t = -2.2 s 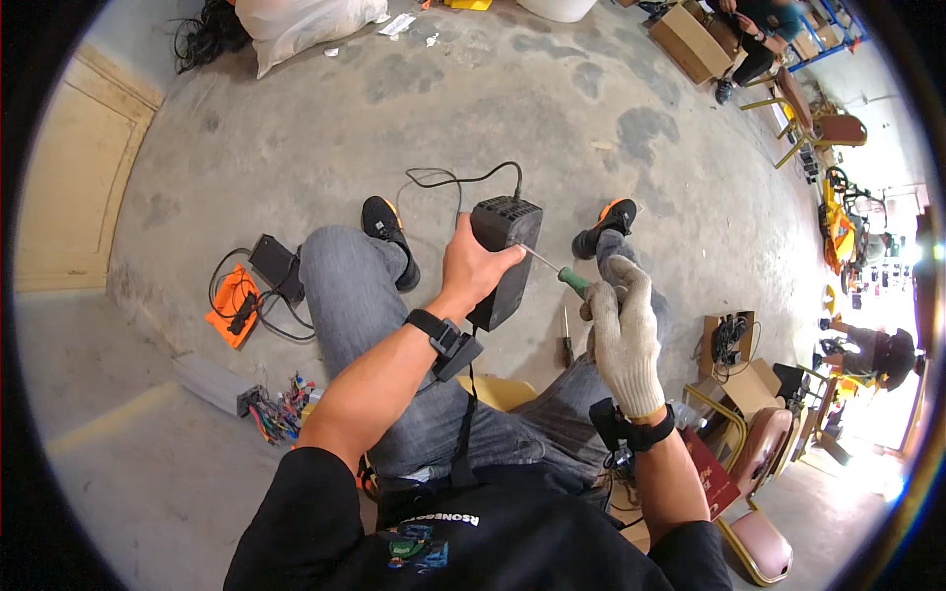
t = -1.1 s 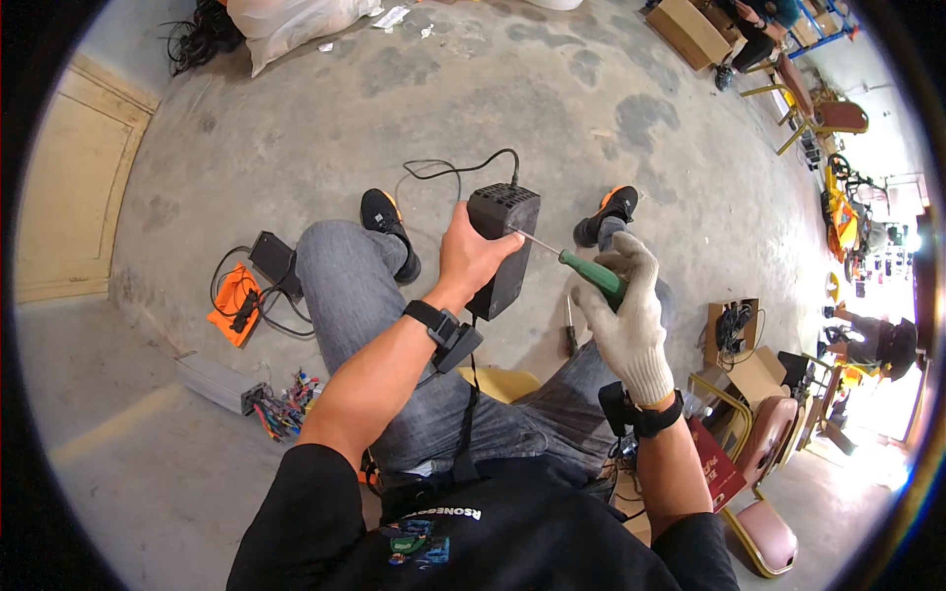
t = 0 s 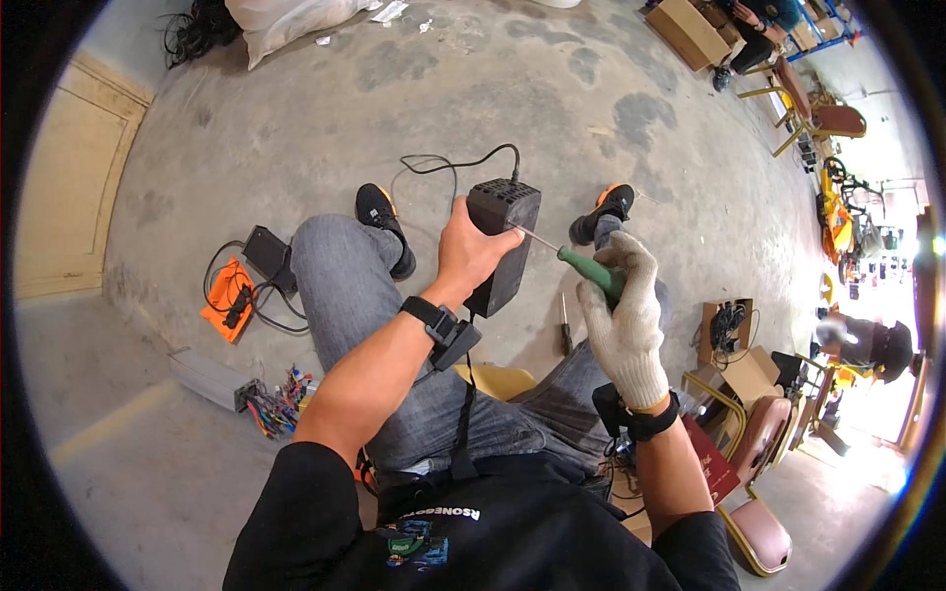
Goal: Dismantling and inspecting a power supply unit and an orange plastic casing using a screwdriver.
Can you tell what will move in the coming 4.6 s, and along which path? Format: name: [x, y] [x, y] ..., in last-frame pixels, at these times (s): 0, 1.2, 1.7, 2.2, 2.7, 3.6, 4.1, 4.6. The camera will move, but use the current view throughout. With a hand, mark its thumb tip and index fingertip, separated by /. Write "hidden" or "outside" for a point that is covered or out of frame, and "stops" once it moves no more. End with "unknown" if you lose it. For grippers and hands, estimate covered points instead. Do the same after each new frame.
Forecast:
right hand: [589, 278]/[621, 233] [590, 276]/[618, 235] [597, 277]/[620, 239] [595, 277]/[619, 237] [597, 269]/[621, 233] [580, 288]/[581, 262] [577, 283]/[579, 271] [586, 280]/[585, 265]

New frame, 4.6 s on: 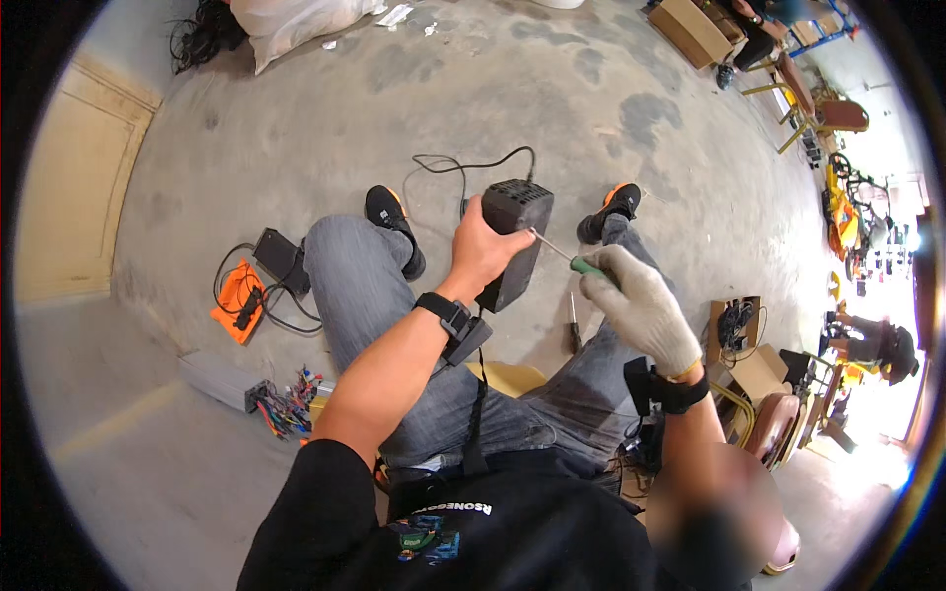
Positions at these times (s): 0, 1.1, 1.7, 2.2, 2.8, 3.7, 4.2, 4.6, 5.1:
black power supply unit: [513, 244] [540, 276] [504, 303] [488, 263] [470, 268] [500, 251] [527, 277] stops
green-handled screwdriver: [578, 264] [586, 250] [534, 253] [563, 226] [529, 224] [592, 196] [586, 246] [574, 252] [571, 253]
left hand: [529, 231]/[501, 205] [512, 242]/[509, 212] [492, 298]/[489, 274] [479, 270]/[460, 255] [467, 282]/[432, 268] [494, 258]/[478, 239] [519, 275]/[515, 253] [525, 279]/[523, 253] [527, 281]/[516, 252]
right hand: [595, 275]/[593, 261] [560, 288]/[555, 257] [524, 287]/[514, 276] [549, 226]/[553, 237] [520, 226]/[529, 232] [565, 197]/[561, 200] [545, 253]/[542, 247] [540, 257]/[541, 249] [540, 261]/[540, 255]

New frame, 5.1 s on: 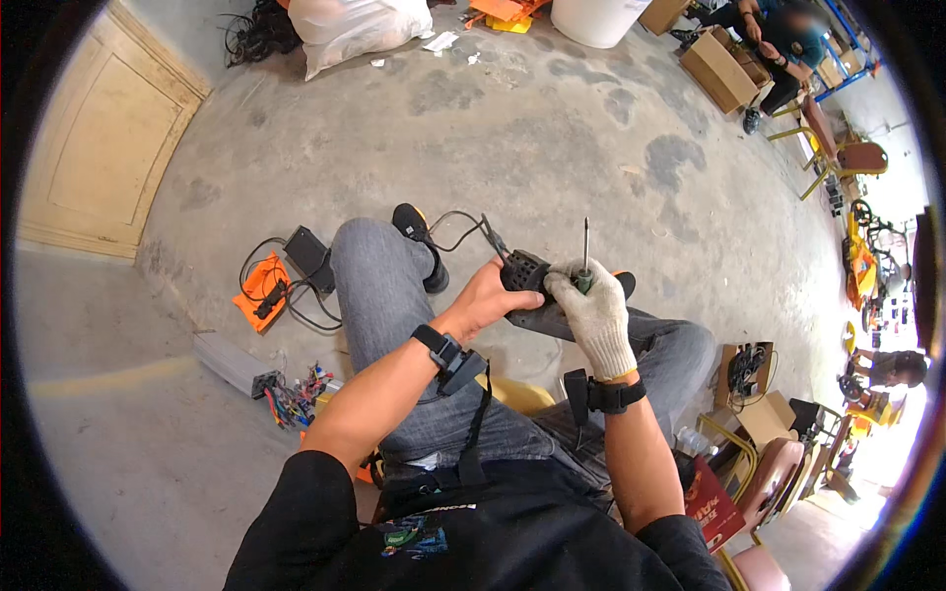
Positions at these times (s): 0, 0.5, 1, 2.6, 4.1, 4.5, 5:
green-handled screwdriver: [584, 273] [588, 268] [578, 275] [626, 253] [596, 317] [594, 316] [590, 310]
right hand: [554, 279]/[555, 274] [555, 278]/[569, 263] [551, 282]/[550, 267] [608, 262]/[622, 249] [607, 336]/[607, 305] [606, 336]/[605, 305] [608, 336]/[616, 303]

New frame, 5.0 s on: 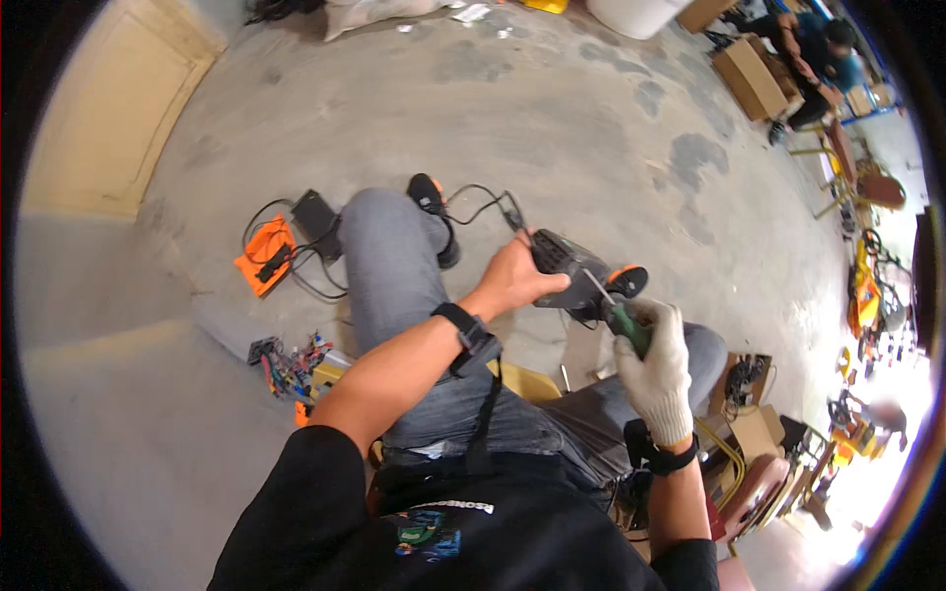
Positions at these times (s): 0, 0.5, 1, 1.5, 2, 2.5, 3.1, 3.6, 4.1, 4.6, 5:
black power supply unit: [569, 275] [565, 267] [557, 267] stops
right hand: [628, 336]/[640, 304] [637, 328]/[659, 290] [635, 321]/[660, 294] [634, 316]/[661, 285] [632, 316]/[658, 289] [626, 317]/[655, 288] [626, 316]/[656, 287] [622, 312]/[645, 291] [624, 314]/[633, 294] [624, 317]/[639, 296] [627, 315]/[643, 296]

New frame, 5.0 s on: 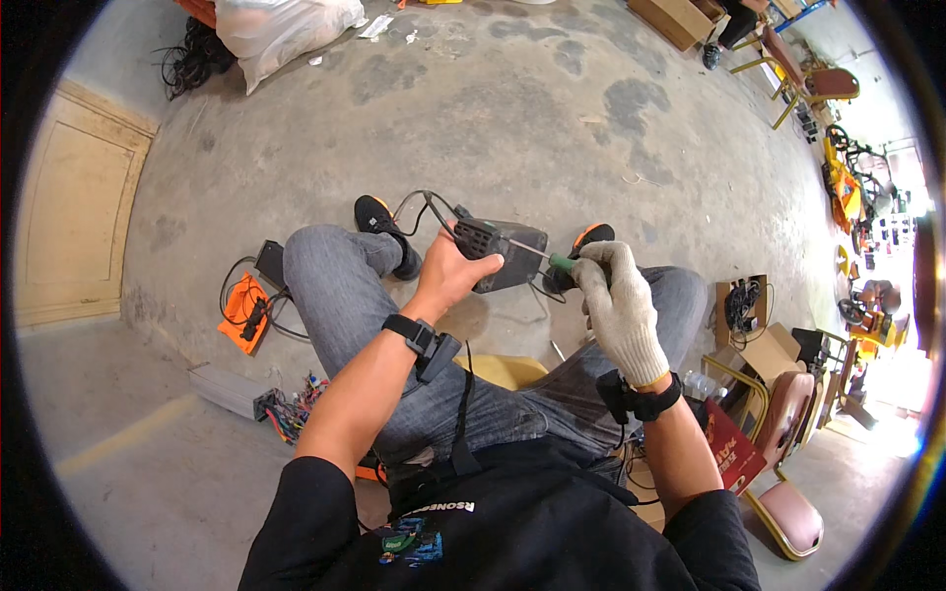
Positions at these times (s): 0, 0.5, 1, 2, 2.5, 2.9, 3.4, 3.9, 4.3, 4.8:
left hand: [498, 259]/[481, 237] [499, 259]/[480, 237] [500, 260]/[481, 239] [500, 261]/[481, 238] [502, 261]/[483, 239] [501, 261]/[482, 239] [503, 263]/[483, 240] [504, 264]/[489, 245] [514, 264]/[485, 237] [518, 264]/[484, 238]

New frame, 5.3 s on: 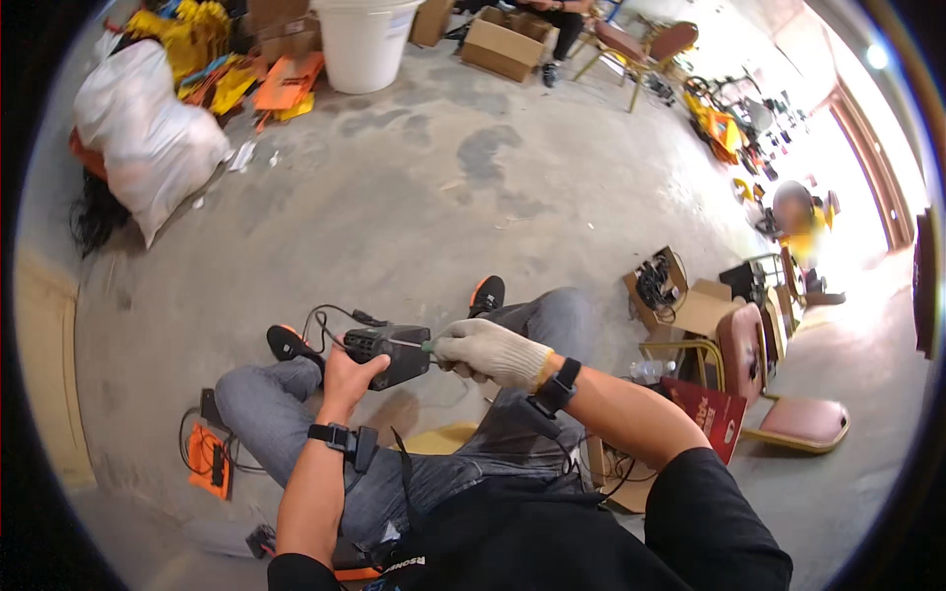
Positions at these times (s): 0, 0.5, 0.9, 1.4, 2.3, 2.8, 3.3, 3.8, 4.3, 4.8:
black power supply unit: [390, 355] [398, 353] [401, 352] stops
left hand: [386, 359]/[367, 340] [396, 358]/[377, 341] [394, 357]/[379, 342] [400, 355]/[379, 341] [401, 357]/[378, 340] [401, 358]/[378, 339] [401, 356]/[378, 340] [409, 351]/[379, 334] stops
right hand: [441, 349]/[446, 360] [453, 355]/[431, 334] [445, 349]/[436, 343] [459, 358]/[435, 337] [452, 361]/[432, 342] [441, 356]/[425, 342] [443, 354]/[428, 338] [459, 354]/[434, 337] [453, 348]/[433, 336] [449, 350]/[436, 340]

